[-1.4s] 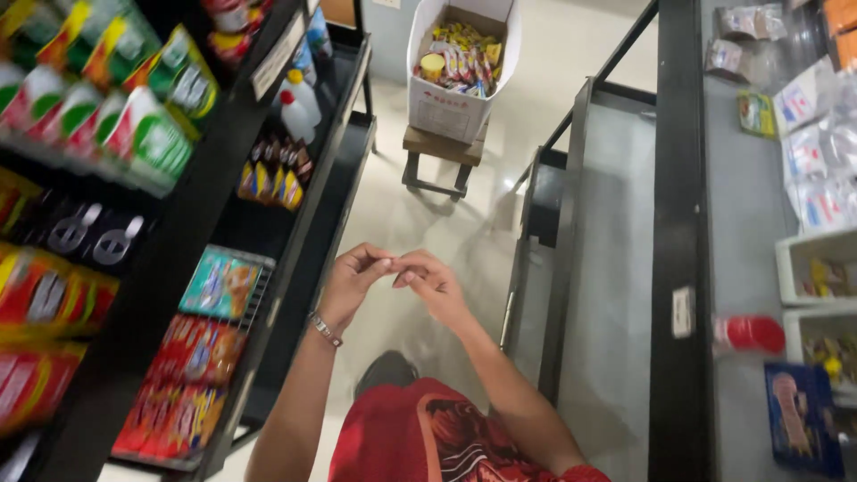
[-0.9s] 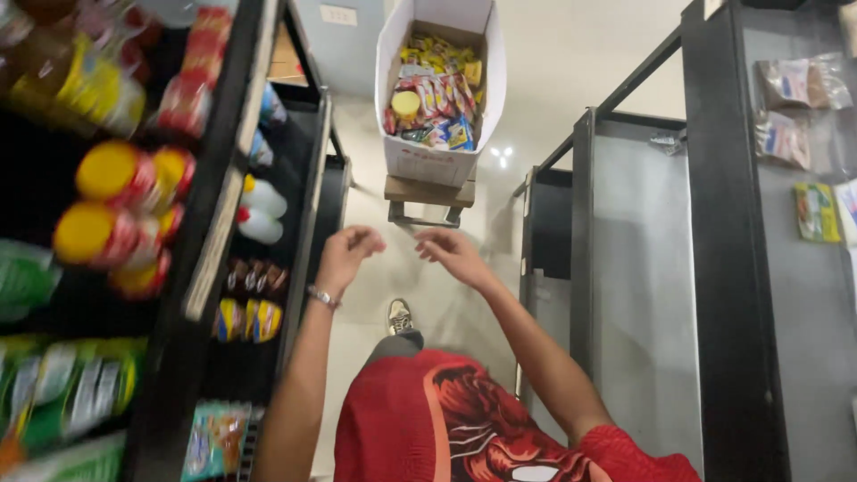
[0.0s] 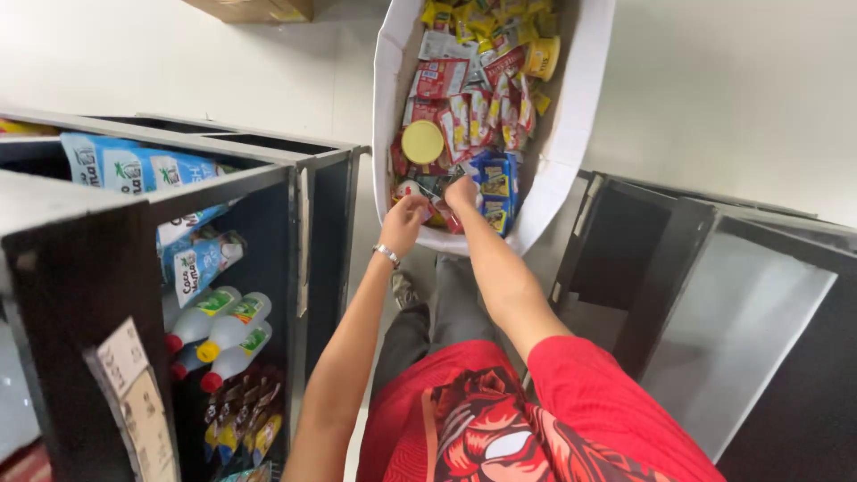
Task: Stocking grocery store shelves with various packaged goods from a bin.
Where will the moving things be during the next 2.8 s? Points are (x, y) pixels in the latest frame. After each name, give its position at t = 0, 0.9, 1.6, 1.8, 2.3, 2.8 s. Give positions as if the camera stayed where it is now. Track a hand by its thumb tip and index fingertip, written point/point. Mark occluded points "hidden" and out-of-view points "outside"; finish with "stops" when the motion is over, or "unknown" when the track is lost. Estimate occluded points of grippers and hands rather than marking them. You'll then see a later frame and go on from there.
yellow Best Foods pouch: (428, 193) (588, 304) outside outside outside outside
left hand: (421, 209)/(425, 203) (553, 312)/(572, 300) outside outside outside outside
right hand: (442, 182)/(447, 185) (627, 368)/(612, 347) outside outside outside outside

